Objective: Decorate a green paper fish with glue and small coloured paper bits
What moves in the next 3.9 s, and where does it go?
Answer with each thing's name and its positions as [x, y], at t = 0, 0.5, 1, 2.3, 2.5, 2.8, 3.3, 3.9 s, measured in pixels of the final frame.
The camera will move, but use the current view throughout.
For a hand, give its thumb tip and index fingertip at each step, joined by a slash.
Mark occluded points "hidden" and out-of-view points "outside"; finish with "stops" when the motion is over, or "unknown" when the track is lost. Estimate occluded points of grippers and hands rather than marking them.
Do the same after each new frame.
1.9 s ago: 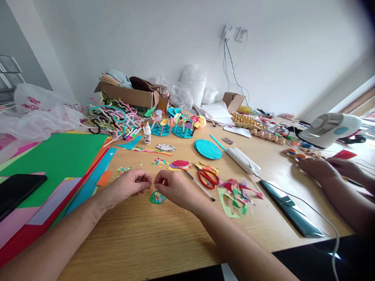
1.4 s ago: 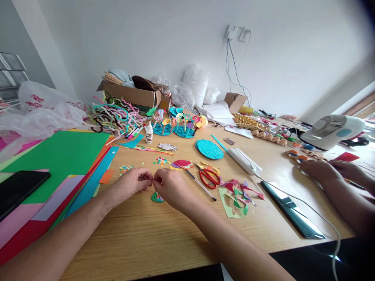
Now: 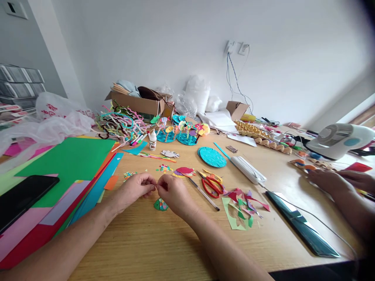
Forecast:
tiny coloured paper bit: [156, 185] [156, 186] [158, 188] [162, 199] [162, 199] [163, 199] [163, 199] hidden
left hand: [158, 186]/[157, 187] [157, 187]/[155, 188] [158, 188]/[156, 190] [156, 200]/[155, 204] stops
right hand: [160, 187]/[157, 189] [160, 188]/[158, 188] [162, 189]/[159, 191] [167, 202]/[166, 205] [167, 203]/[166, 205] [167, 202]/[167, 205] [167, 202]/[167, 205] [171, 200]/[168, 201]

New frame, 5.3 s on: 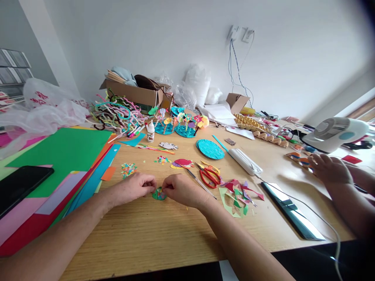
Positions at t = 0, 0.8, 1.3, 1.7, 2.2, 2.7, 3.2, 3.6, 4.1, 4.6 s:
tiny green paper bit: hidden hidden hidden hidden hidden hidden hidden hidden [120, 163] [143, 176]
left hand: [155, 190]/[154, 194] [156, 191]/[154, 194] [144, 165]/[141, 167] [122, 172]/[123, 176] [131, 178]/[130, 175] [129, 170]/[130, 164] [127, 174]/[129, 168] [127, 174]/[126, 172] [118, 163]/[119, 167] [145, 177]/[141, 178]
right hand: [166, 191]/[162, 194] [174, 180]/[171, 184] [186, 160]/[183, 171] [184, 162]/[182, 172] [182, 163]/[181, 173] [181, 165]/[182, 175] [180, 166]/[181, 175] [178, 167]/[180, 176] [177, 169]/[178, 177] [170, 181]/[166, 182]

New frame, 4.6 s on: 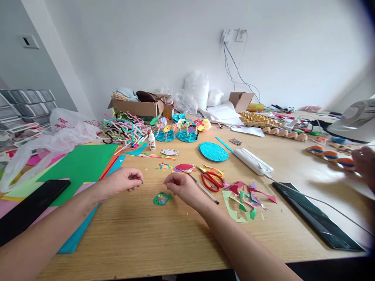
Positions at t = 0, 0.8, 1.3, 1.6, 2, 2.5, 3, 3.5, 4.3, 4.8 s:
tiny green paper bit: [142, 183] [152, 184] [149, 180] [149, 179] [150, 178] [148, 178] [154, 180] [156, 182] [166, 187] [163, 190]
left hand: [144, 183]/[141, 185] [150, 186]/[149, 189] [148, 184]/[147, 185] [146, 183]/[147, 182] [151, 183]/[151, 183] [150, 182]/[148, 181] [156, 182]/[152, 183] [159, 182]/[155, 185] [151, 195]/[151, 200] [148, 201]/[152, 208]
right hand: [169, 186]/[165, 188] [157, 185]/[153, 188] [154, 182]/[149, 183] [152, 181]/[148, 183] [152, 179]/[151, 181] [155, 179]/[155, 179] [157, 182]/[156, 183] [158, 182]/[158, 184] [169, 188]/[168, 189] [167, 191]/[166, 194]

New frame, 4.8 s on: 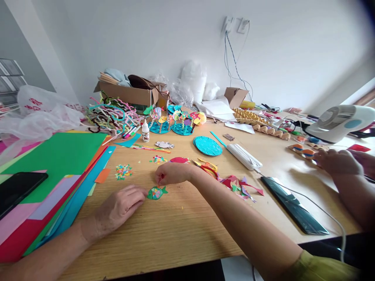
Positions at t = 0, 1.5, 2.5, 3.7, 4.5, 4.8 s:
right hand: [162, 185]/[160, 188] [162, 186]/[160, 188] [163, 185]/[162, 186] [166, 191]/[164, 192] stops

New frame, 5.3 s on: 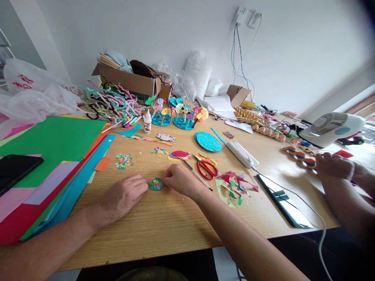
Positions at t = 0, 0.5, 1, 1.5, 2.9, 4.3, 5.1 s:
right hand: [166, 182]/[165, 184] [166, 184]/[164, 185] [169, 180]/[167, 181] [170, 184]/[161, 185] stops

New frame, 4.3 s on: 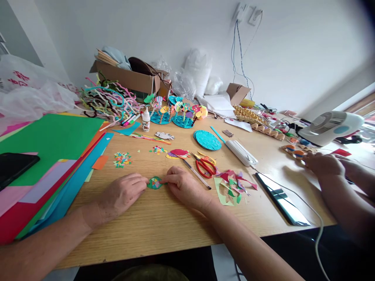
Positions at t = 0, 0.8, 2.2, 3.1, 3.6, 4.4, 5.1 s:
right hand: [170, 183]/[158, 185] [169, 181]/[157, 184] [169, 182]/[157, 184] [169, 181]/[157, 184] [169, 181]/[157, 184] [169, 182]/[157, 185] [172, 177]/[163, 178]

